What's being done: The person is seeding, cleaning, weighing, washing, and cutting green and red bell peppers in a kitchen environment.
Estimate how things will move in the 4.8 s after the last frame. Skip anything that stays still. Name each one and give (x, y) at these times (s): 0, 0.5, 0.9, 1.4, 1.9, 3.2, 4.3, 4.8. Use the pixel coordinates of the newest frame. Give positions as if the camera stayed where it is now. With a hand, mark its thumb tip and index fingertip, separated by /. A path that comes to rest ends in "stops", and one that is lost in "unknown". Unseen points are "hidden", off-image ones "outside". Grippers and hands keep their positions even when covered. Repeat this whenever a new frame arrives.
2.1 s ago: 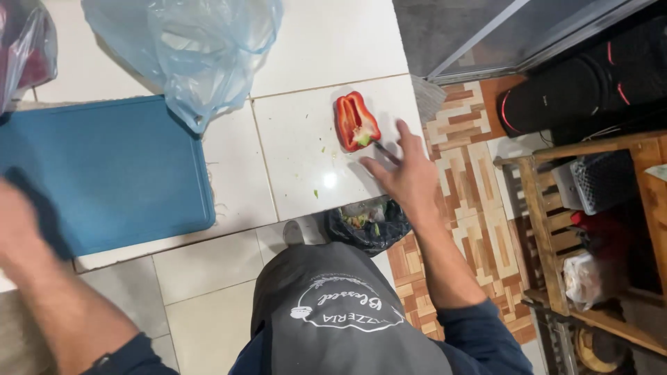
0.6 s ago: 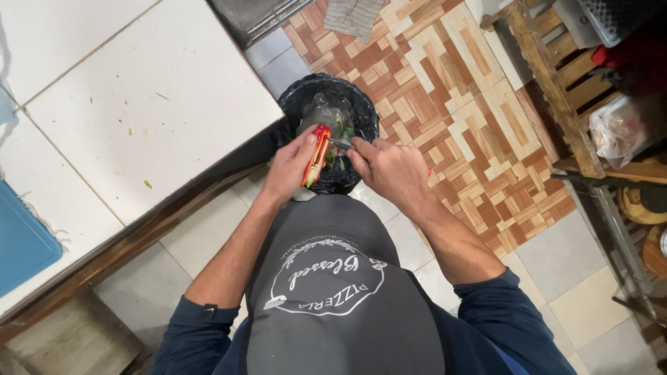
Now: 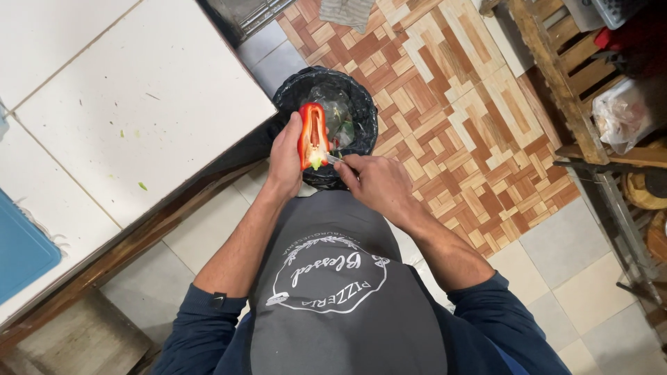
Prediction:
red-handled knife: (338, 160) (336, 155) (333, 150) (336, 162) (342, 179) (343, 129) (358, 142) (347, 143)
short red bell pepper half: (313, 135) (307, 128) (304, 127) (317, 129) (322, 126) (288, 167) outside outside
left hand: (295, 115)/(321, 120) (283, 113)/(309, 110) (278, 114)/(302, 109) (288, 116)/(317, 109) (291, 116)/(322, 107) (247, 154)/(289, 147) outside outside
right hand: (336, 167)/(348, 174) (332, 161)/(342, 170) (329, 158)/(339, 161) (329, 162)/(334, 170) (332, 157)/(341, 185) (354, 140)/(346, 125) (364, 149)/(364, 146) (352, 153)/(351, 150)

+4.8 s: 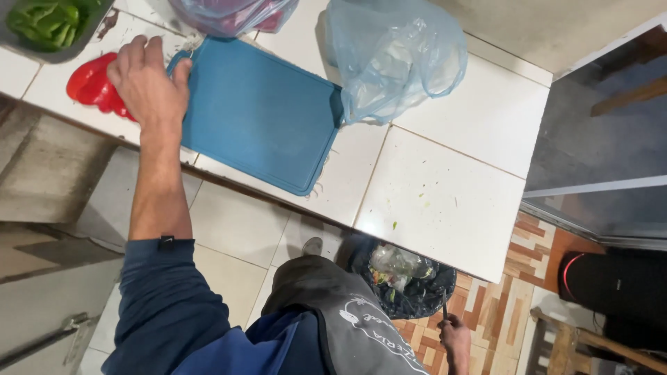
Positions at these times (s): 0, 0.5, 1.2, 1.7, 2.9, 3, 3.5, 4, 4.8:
red-handled knife: (445, 310) (438, 322) (438, 322) (434, 321) (536, 298) (534, 293) (536, 255) (538, 245) (531, 235)
short red bell pepper half: (123, 101) (135, 92) (135, 92) hidden hidden hidden hidden hidden hidden
long red bell pepper: hidden hidden outside outside (498, 219) (504, 218) (516, 233) (522, 234) (517, 228)
right hand: (443, 320)/(441, 316) (437, 330)/(439, 325) (436, 333)/(437, 327) (433, 334)/(435, 326) (531, 324)/(539, 306) (529, 319)/(541, 300) (528, 284)/(543, 268) (521, 282)/(541, 263) (512, 273)/(533, 249)

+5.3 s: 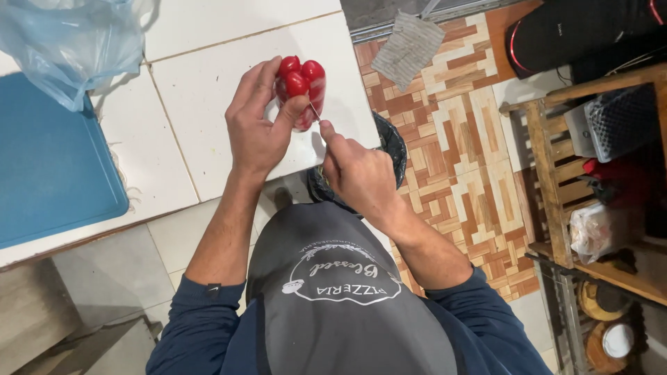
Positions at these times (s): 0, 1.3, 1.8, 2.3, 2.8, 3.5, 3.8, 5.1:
red-handled knife: (316, 114) (315, 138) (344, 174) (423, 193) (429, 186) (431, 187) (429, 184) (416, 197)
long red bell pepper: (300, 90) (283, 78) (215, 112) (348, 141) (393, 163) (402, 167) (411, 167) (413, 146)
left hand: (313, 101)/(285, 56) (304, 70)/(267, 31) (204, 65)/(191, 48) (321, 108)/(365, 123) (399, 141)/(402, 157) (410, 145)/(411, 162) (420, 145)/(421, 160) (416, 129)/(412, 123)
right hand: (331, 150)/(325, 118) (328, 167)/(322, 143) (366, 198)/(358, 178) (429, 195)/(419, 188) (447, 198)/(441, 182) (449, 201)/(439, 183) (444, 200)/(435, 184) (411, 199)/(412, 196)

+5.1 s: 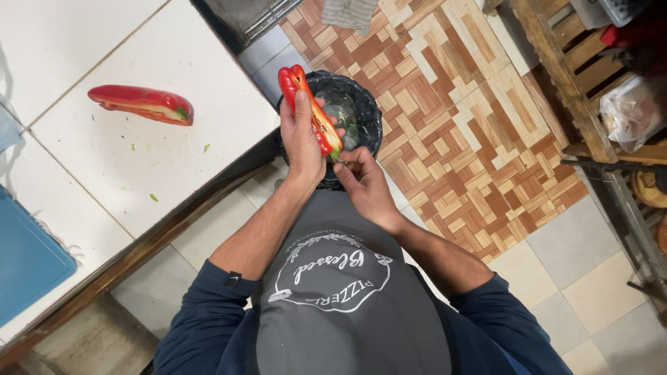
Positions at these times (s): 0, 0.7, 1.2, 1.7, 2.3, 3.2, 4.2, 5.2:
red-handled knife: (343, 162) (343, 166) (351, 194) (346, 187) (348, 190) (346, 157) (364, 138) (390, 128)
long red bell pepper: (311, 111) (311, 108) (318, 112) (322, 113) (324, 117) (314, 128) (301, 148) (334, 142)
left hand: (298, 94)/(305, 85) (299, 99)/(304, 87) (285, 101)/(327, 96) (297, 107)/(326, 96) (301, 113)/(330, 102) (304, 118)/(315, 105) (285, 131)/(309, 130) (343, 162)/(325, 120)
right hand: (337, 167)/(339, 162) (335, 163)/(337, 163) (339, 164)/(336, 161) (351, 152)/(337, 178) (363, 148)/(345, 187) (330, 156)/(332, 157) (342, 140)/(356, 141) (382, 138)/(380, 131)

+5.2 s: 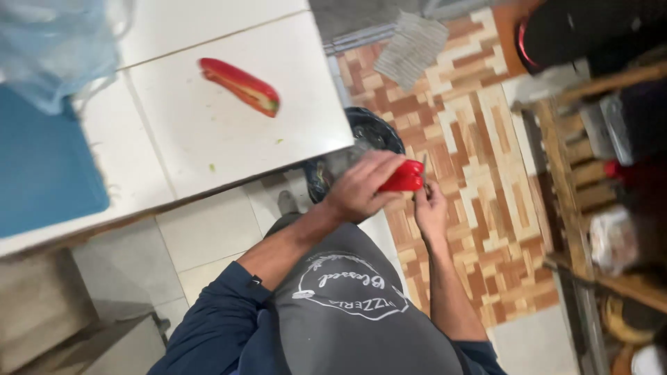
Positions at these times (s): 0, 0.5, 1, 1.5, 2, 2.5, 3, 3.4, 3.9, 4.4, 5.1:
red-handled knife: (425, 179) (405, 178) (382, 164) (251, 90) (330, 166) (404, 187) (411, 182) (408, 186) (390, 207) (399, 210) (394, 204)
long red bell pepper: (399, 175) outside outside hidden hidden hidden hidden hidden hidden hidden hidden
narrow red bell pepper half: (241, 86) (241, 86) (241, 86) (235, 88) (288, 149) (359, 191) (366, 188) (369, 182) (368, 169) (375, 164) (380, 157)
left hand: (399, 194)/(398, 154) outside outside (128, 161)/(100, 132) (255, 164)/(273, 136) (361, 174)/(369, 166) (374, 170)/(377, 158) (377, 164)/(380, 155) (372, 152)/(377, 143) (373, 142)/(377, 135) (389, 144)/(385, 133)
right hand: (416, 186)/(415, 179) (397, 185)/(402, 177) (379, 175)/(385, 170) (243, 111)/(256, 83) (311, 173)/(306, 176) (408, 198)/(410, 182) (416, 192)/(419, 178) (414, 197)/(416, 185) (392, 213)/(392, 202) (391, 210)/(394, 201) (387, 204)/(392, 197)

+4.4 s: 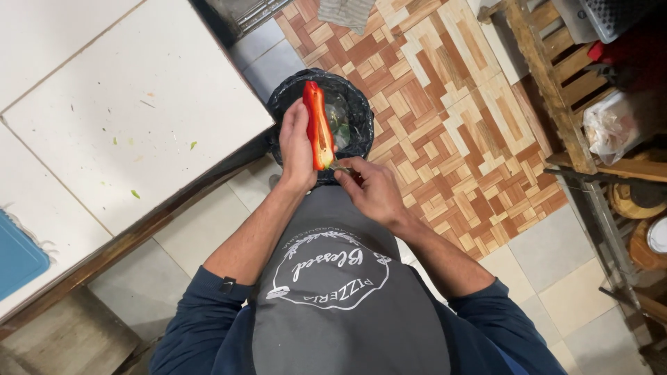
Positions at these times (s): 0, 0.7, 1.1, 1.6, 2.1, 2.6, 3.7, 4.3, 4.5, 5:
red-handled knife: (347, 171) (343, 166) (335, 165) (345, 190) (348, 196) (349, 197) (334, 161) (376, 133) (359, 137) (383, 128)
narrow red bell pepper half: (318, 126) (318, 117) (317, 116) (316, 111) (316, 121) (316, 128) (315, 135) (308, 156) (307, 160) (359, 151)
left hand: (300, 104)/(307, 94) (316, 101)/(313, 90) (310, 101)/(311, 88) (304, 106)/(303, 86) (300, 109)/(305, 88) (307, 121)/(308, 99) (305, 127)/(306, 109) (300, 143)/(307, 131) (295, 147)/(309, 138) (338, 158)/(341, 147)
right hand: (337, 173)/(340, 162) (334, 168)/(340, 158) (333, 168)/(334, 169) (331, 166)/(331, 172) (333, 168)/(327, 176) (335, 167)/(329, 177) (320, 172)/(323, 168) (358, 142)/(360, 143) (345, 147)/(353, 124) (377, 140)/(377, 123)

